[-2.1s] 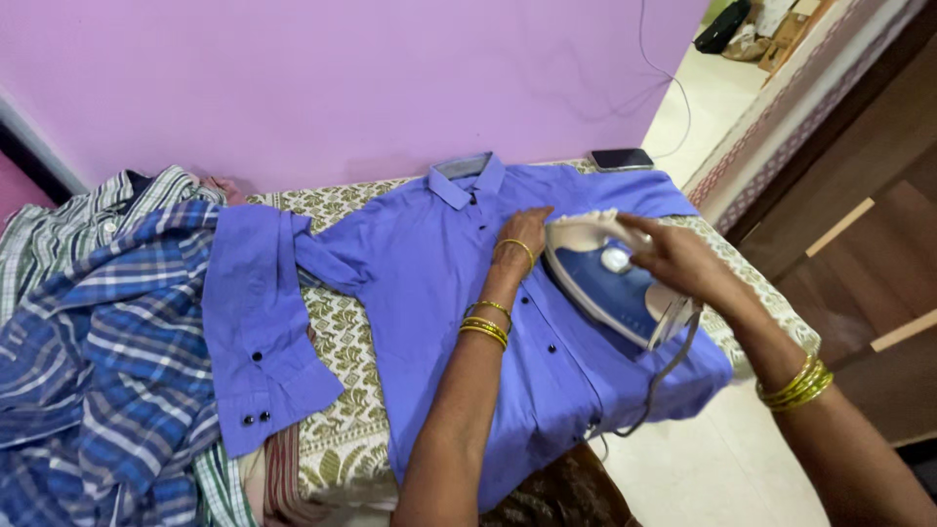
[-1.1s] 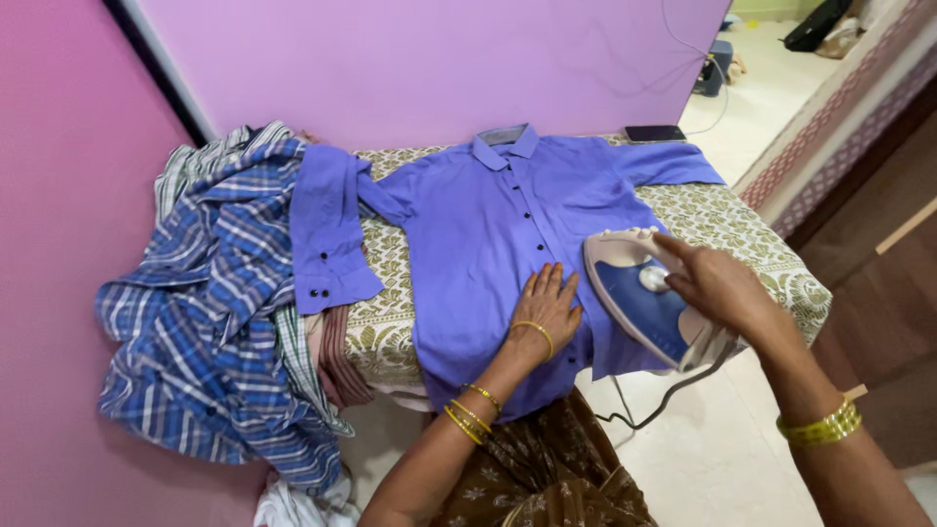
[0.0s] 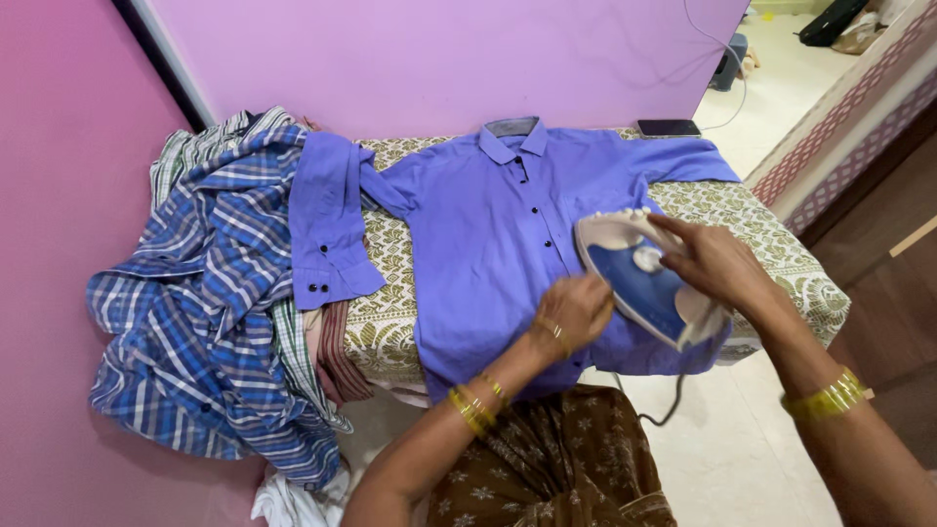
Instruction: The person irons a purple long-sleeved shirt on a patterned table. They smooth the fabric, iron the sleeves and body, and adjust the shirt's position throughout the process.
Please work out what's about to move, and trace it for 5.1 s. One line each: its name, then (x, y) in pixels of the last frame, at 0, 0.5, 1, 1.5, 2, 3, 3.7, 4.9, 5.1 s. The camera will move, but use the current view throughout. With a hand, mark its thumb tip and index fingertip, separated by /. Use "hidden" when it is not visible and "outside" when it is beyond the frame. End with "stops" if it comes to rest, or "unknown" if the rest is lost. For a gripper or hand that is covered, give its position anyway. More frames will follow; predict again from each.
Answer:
blue and white steam iron: (643, 274) (596, 222) (580, 170) (652, 263) (636, 216) (612, 171) (686, 250) (644, 295) (644, 293)
left hand: (607, 306)/(601, 300) (575, 274)/(554, 240) (574, 274)/(557, 242) (573, 273)/(555, 240) (576, 275)/(557, 251) (571, 210)/(550, 184) (573, 203)/(553, 178) (586, 380)/(589, 362) (585, 365)/(579, 349)
right hand: (661, 264)/(655, 215) (611, 202)/(603, 162) (585, 151)/(580, 121) (670, 250)/(668, 199) (649, 203)/(647, 157) (627, 153)/(617, 121) (705, 238)/(699, 187) (666, 291)/(652, 236) (662, 286)/(648, 232)

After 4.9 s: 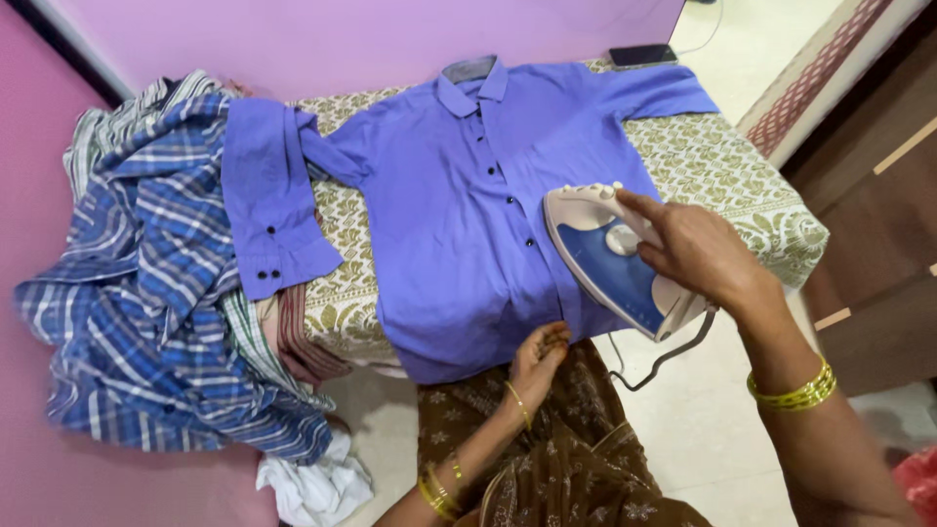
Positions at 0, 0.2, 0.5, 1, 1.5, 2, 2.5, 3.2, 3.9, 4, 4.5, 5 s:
blue and white steam iron: (618, 256) (618, 254) (616, 257) (611, 262) (616, 259) (580, 262) (610, 240) (555, 154) (630, 222) (626, 208) (589, 126) (641, 198)
left hand: (567, 345)/(568, 326) (566, 327)/(559, 311) (565, 335)/(562, 342) (554, 355)/(547, 364) (540, 350)/(533, 357) (526, 259)/(530, 255) (513, 188)/(500, 157) (508, 190)/(495, 160) (507, 198)/(495, 172) (527, 176)/(519, 146) (558, 172)/(544, 145) (562, 172)/(547, 145)
right hand: (641, 250)/(624, 191) (637, 245)/(618, 186) (634, 248)/(616, 189) (628, 251)/(618, 192) (620, 245)/(617, 190) (588, 249)/(578, 191) (615, 229)/(612, 169) (558, 129)/(546, 89) (645, 201)/(642, 153) (638, 187)/(635, 142) (600, 100)/(595, 66) (658, 179)/(651, 139)

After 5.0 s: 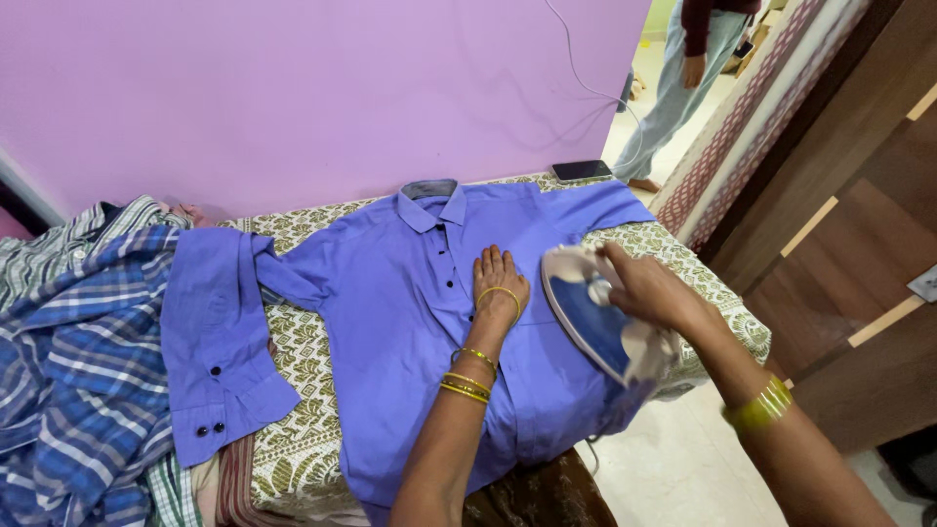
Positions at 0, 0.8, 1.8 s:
blue and white steam iron: (602, 310) (575, 324) (505, 261)
left hand: (520, 277)/(503, 251) (488, 284)/(474, 260) (474, 288)/(457, 251)
right hand: (615, 293)/(603, 255) (586, 311)/(569, 264) (511, 242)/(498, 210)

